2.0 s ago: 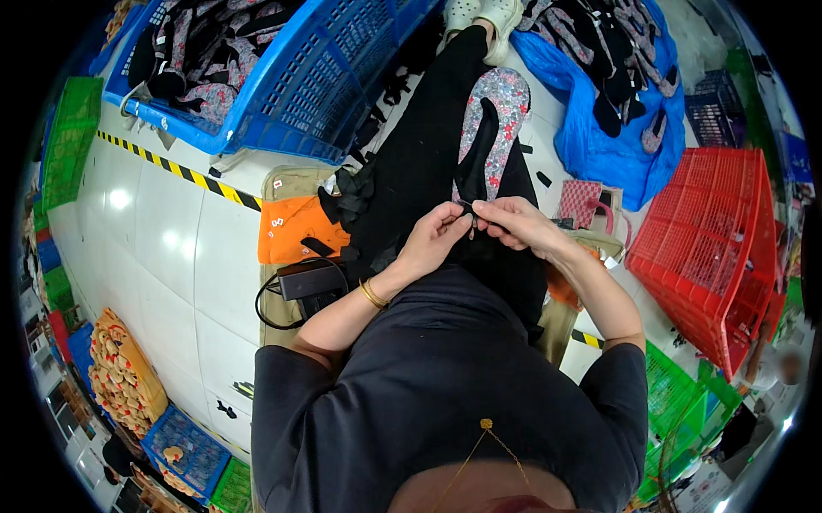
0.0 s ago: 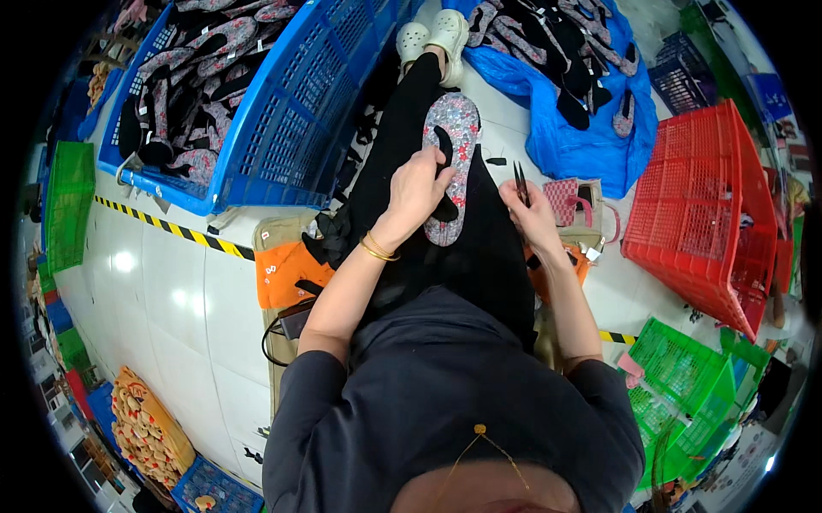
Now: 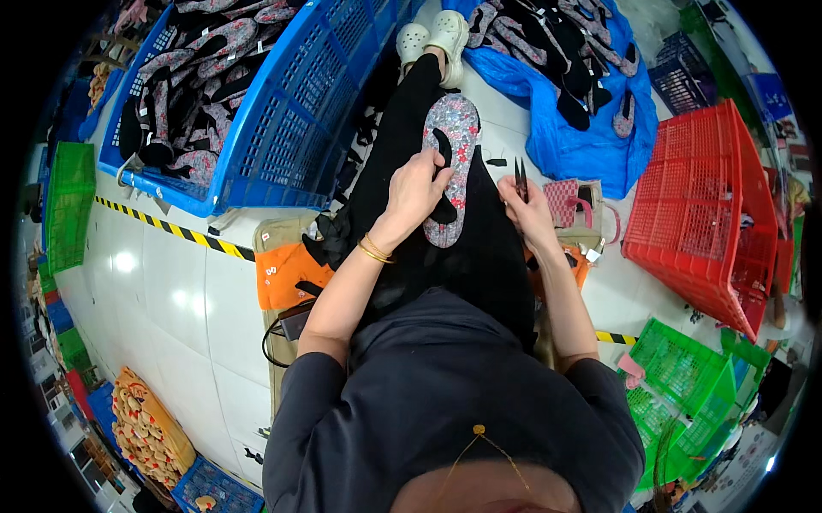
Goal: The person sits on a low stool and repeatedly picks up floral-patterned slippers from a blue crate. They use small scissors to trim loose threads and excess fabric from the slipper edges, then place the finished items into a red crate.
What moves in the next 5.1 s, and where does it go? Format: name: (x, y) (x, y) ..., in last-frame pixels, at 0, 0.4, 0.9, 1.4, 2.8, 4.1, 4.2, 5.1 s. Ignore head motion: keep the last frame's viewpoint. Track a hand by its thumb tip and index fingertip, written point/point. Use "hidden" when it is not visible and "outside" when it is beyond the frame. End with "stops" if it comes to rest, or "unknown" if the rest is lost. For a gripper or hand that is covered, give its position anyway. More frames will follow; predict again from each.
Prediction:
floral slipper with black sole: (450, 168) (453, 169) (451, 178) (438, 185) (458, 132) hidden hidden hidden
small black scissors: (521, 183) (506, 142) (508, 160) (508, 151) hidden (505, 124) (535, 122) (542, 116)
floral slipper with black sole: hidden hidden hidden hidden hidden (364, 26) (480, 84) (479, 136)
left hand: (453, 174)/(439, 158) (435, 169)/(450, 159) (445, 181)/(448, 163) (432, 181)/(445, 162) (372, 164)/(376, 139) (245, 145)/(264, 109) (355, 159)/(384, 131) (454, 212)/(447, 165)
right hand: (501, 185)/(500, 188) (475, 155)/(482, 157) (474, 164)/(482, 155) (507, 163)/(495, 147) (490, 120)/(485, 121) (490, 110)/(469, 108) (511, 108)/(492, 113) (506, 105)/(523, 125)

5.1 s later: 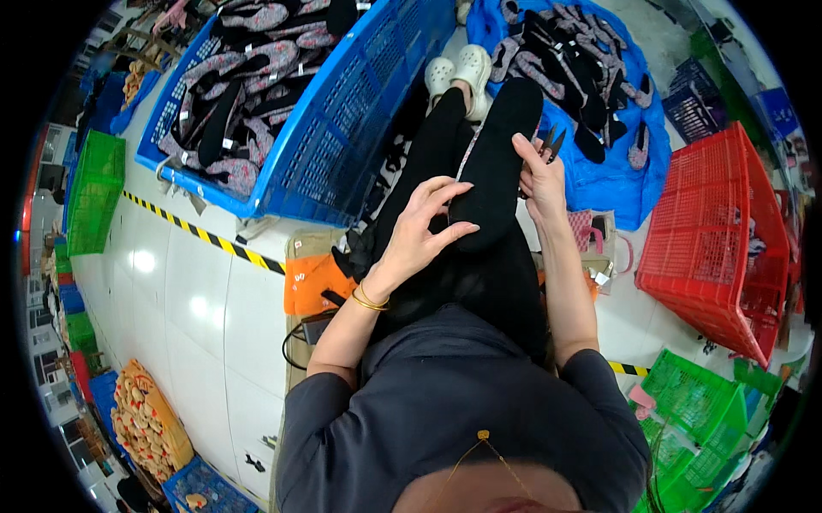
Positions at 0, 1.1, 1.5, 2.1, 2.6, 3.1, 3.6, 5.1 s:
small black scissors: (551, 146) (484, 173) (482, 173) (424, 237) (413, 234) (419, 247) (502, 156) (490, 244)
floral slipper with black sole: (496, 164) (443, 206) (445, 208) (441, 200) (439, 191) (438, 196) (462, 182) (463, 176)
left hand: (471, 230)/(466, 188) (395, 240)/(393, 233) (416, 261)/(412, 255) (404, 251)/(408, 257) (404, 255)/(406, 260) (379, 250)/(376, 250) (464, 173)/(454, 162) (454, 244)/(453, 238)
right hand: (519, 136)/(534, 154) (458, 179)/(475, 191) (457, 178)/(464, 185) (430, 246)/(435, 228) (424, 238)/(427, 228) (427, 251)/(436, 235) (480, 163)/(487, 159) (473, 245)/(480, 238)

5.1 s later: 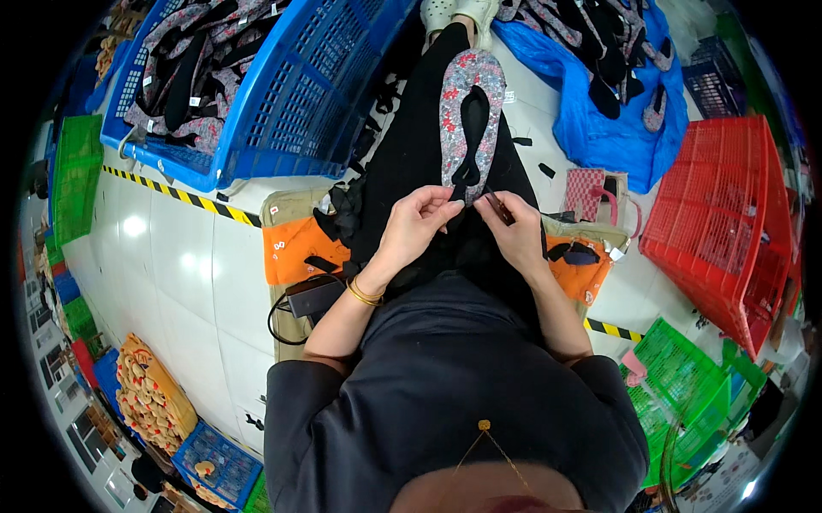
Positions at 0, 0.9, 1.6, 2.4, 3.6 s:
small black scissors: (498, 208) (469, 200) (488, 202) (512, 146) hidden
floral slipper with black sole: (182, 81) (182, 81) (182, 81) (182, 81) (189, 62)
left hand: (457, 206)/(455, 198) (454, 211)/(461, 209) (416, 216)/(416, 210) (469, 85)/(467, 83) (192, 83)/(171, 81)
right hand: (479, 207)/(487, 200) (470, 192)/(477, 218) (485, 192)/(495, 212) (483, 159)/(495, 149) (460, 132)/(458, 124)

